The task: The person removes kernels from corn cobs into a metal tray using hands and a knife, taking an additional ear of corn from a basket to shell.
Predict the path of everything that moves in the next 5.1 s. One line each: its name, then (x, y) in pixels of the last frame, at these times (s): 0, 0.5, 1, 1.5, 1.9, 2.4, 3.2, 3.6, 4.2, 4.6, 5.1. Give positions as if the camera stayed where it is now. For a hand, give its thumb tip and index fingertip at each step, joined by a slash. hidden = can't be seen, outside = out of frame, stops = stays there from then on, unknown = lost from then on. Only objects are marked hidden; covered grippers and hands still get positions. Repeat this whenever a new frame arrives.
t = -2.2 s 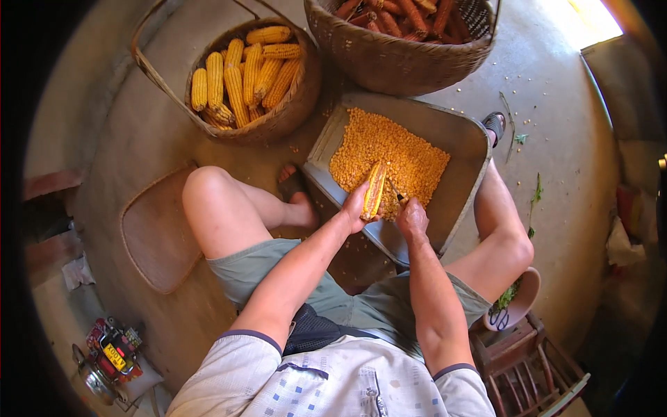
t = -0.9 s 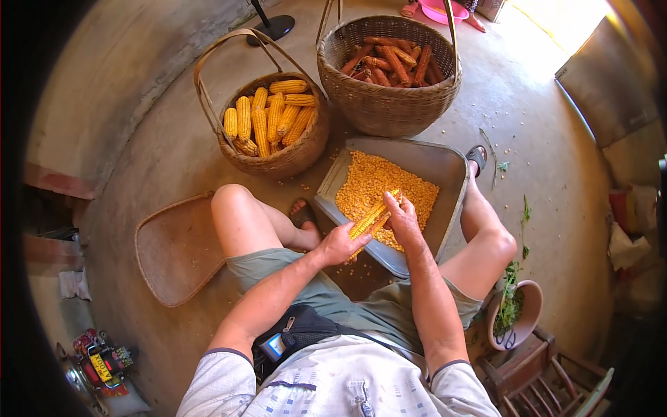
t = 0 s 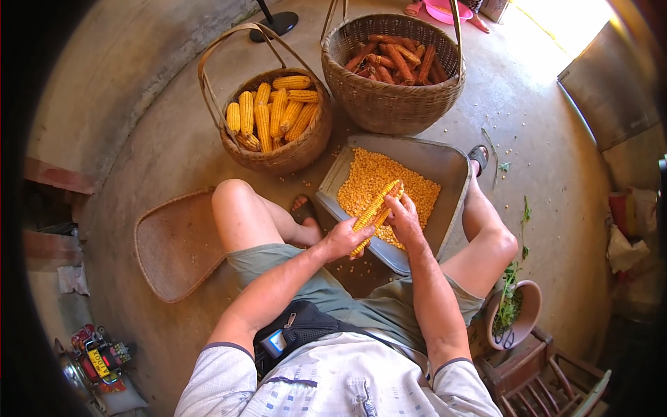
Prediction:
partly shelled yellow corn cob: (376, 214) (378, 213) (378, 209) (382, 205) (382, 203) (380, 200) (377, 198) (377, 199) (373, 195) stops
left hand: (374, 230)/(370, 234) (375, 228)/(373, 232) (378, 232)/(377, 226) (376, 236)/(369, 219) (377, 235)/(365, 219) (376, 232)/(367, 217) (374, 233)/(368, 216) (374, 230)/(366, 215) (374, 228)/(366, 212) stops
right hand: (387, 195)/(385, 197) (382, 201)/(383, 198) (378, 205)/(377, 201) (378, 201)/(378, 200) (375, 202)/(375, 200) (375, 205)/(376, 200) (363, 212)/(369, 204) (362, 212)/(369, 204) (359, 215)/(373, 200) (366, 212)/(370, 199) (369, 210)/(377, 198)

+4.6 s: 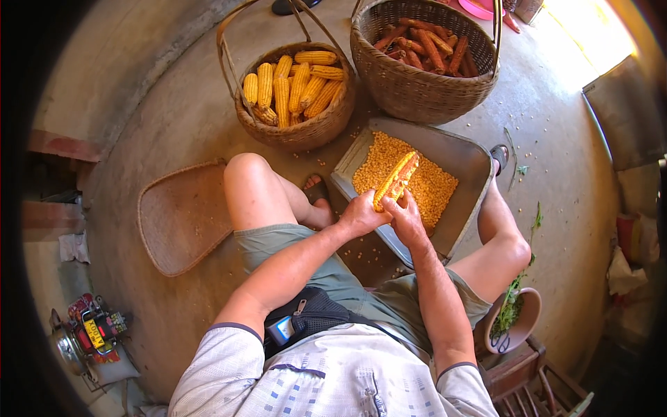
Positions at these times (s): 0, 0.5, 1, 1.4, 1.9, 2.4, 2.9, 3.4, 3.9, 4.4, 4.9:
partly shelled yellow corn cob: (395, 183) (394, 182) (405, 203) (406, 212) (405, 219) (407, 217) (403, 220) (408, 214) (405, 182) (407, 200) (408, 199)
left hand: (391, 215)/(384, 198) (392, 213)/(389, 198) (397, 228)/(394, 222) (400, 226)/(393, 232) (397, 216)/(392, 234) (395, 209)/(390, 230) (395, 210)/(398, 220) (394, 210)/(390, 223) (397, 196)/(398, 207) (414, 207)/(405, 204) (401, 201)/(395, 198)
right hand: (385, 201)/(389, 187) (389, 199)/(396, 186) (432, 183)/(425, 187) (432, 183)/(427, 187) (429, 180)/(425, 186) (431, 183)/(429, 184) (430, 181)/(422, 182) (438, 180)/(429, 182) (401, 201)/(400, 191) (402, 220)/(405, 212) (394, 225)/(398, 214)

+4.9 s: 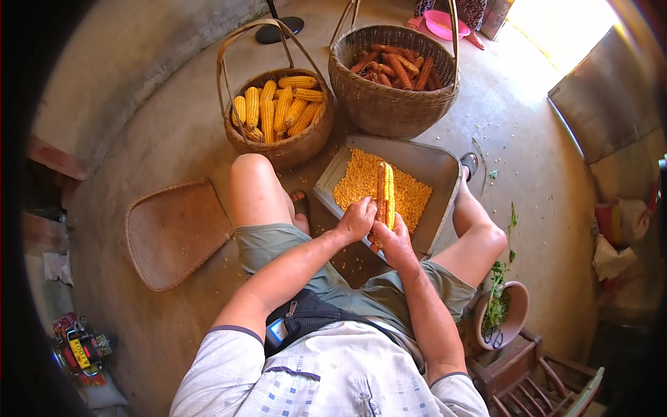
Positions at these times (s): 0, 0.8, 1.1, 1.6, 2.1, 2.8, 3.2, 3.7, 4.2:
partly shelled yellow corn cob: (386, 201) (384, 205) (377, 209) (377, 211) (381, 209) (378, 214) stops
left hand: (380, 203)/(374, 203) (378, 190)/(378, 200) (375, 190)/(370, 201) (378, 189)/(372, 200) (374, 189)/(371, 197) (372, 178)/(374, 189) (369, 178)/(372, 190) (368, 178)/(371, 189) (376, 183)/(368, 194)
right hand: (375, 224)/(378, 215) (372, 229)/(378, 223) (367, 234)/(374, 227) (367, 237)/(374, 227) (369, 238)/(375, 228) (367, 242)/(373, 233) stops

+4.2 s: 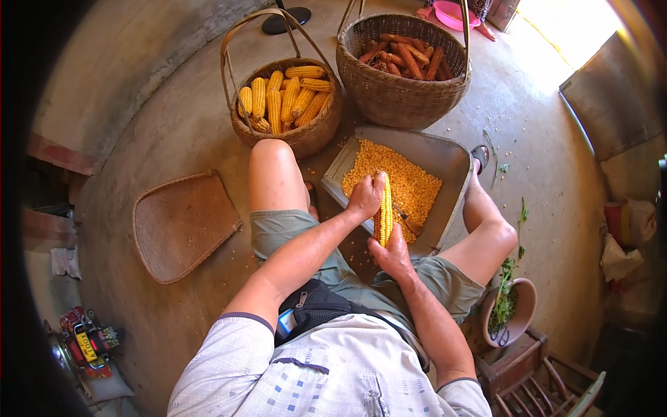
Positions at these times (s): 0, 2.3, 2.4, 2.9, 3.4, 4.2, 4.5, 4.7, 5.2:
partly shelled yellow corn cob: (384, 211) (394, 203) (399, 201) (399, 202) (403, 202) (401, 192) (398, 194) (407, 204) (412, 205)
left hand: (383, 175)/(375, 186) (393, 197)/(385, 203) (390, 194)/(386, 199) (396, 204)/(388, 210) (404, 213)/(392, 216) (394, 196)/(394, 204) (391, 194)/(391, 204) (398, 207)/(397, 218) (397, 212)/(392, 221)
right hand: (371, 240)/(383, 229) (385, 229)/(391, 222) (387, 225)/(392, 219) (388, 223)/(395, 219) (391, 220)/(397, 219) (389, 216)/(394, 207) (407, 198)/(408, 187) (414, 184)/(409, 185) (417, 187)/(412, 190)

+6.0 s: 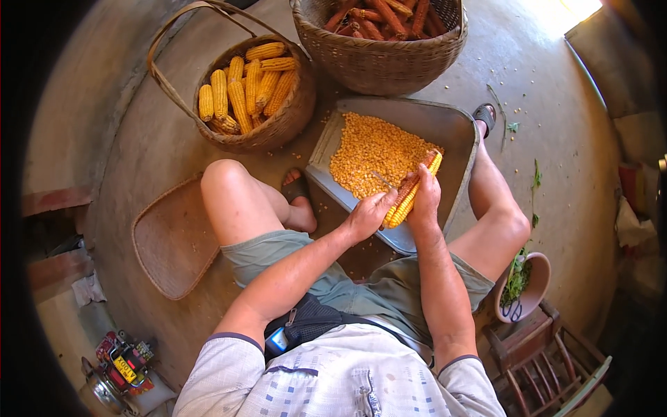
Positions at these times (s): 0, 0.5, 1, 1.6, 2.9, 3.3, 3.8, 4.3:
partly shelled yellow corn cob: (412, 190) (414, 190) (412, 188) (413, 190) (427, 187) (423, 174) (426, 175) (419, 162)
left hand: (396, 197)/(396, 204) (388, 193)/(385, 206) (407, 208)/(396, 208) (398, 191)/(397, 203) (400, 202)/(408, 199) (404, 199)/(406, 192) (399, 204)/(399, 188) (390, 191)/(387, 172)
right hand: (423, 167)/(417, 168) (426, 168)/(420, 169) (420, 167)/(417, 171) (422, 164)/(416, 169) (452, 162)/(441, 164) (429, 163)/(425, 165) (428, 163)/(423, 165) (409, 175)/(412, 166)

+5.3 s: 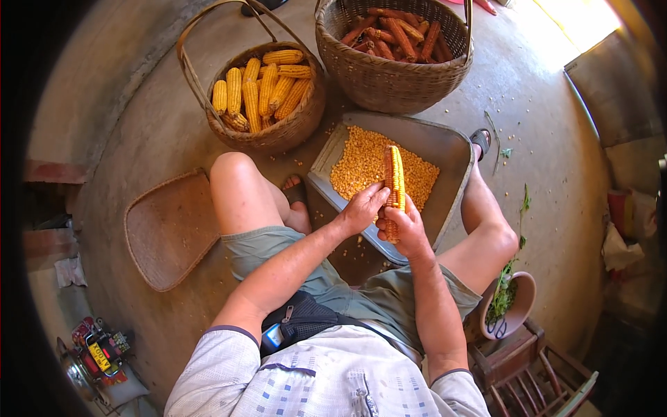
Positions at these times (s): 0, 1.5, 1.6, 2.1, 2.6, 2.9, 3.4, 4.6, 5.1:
partly shelled yellow corn cob: (394, 191) (377, 196) (379, 195) (387, 198) (381, 204) (383, 203) (379, 205) stops
left hand: (387, 192)/(394, 189) (375, 183)/(377, 191) (374, 183)/(377, 190) (380, 179)/(385, 187) (375, 182)/(378, 192) (368, 175)/(377, 187) (364, 172)/(372, 184) (372, 173)/(372, 183) (368, 165)/(374, 182)
right hand: (387, 209)/(387, 195) (370, 221)/(376, 194) (370, 222)/(377, 194) (379, 221)/(383, 198) (372, 233)/(379, 207) (373, 232)/(381, 204) (369, 235)/(377, 206) (368, 238)/(381, 206) (372, 233)/(384, 203)

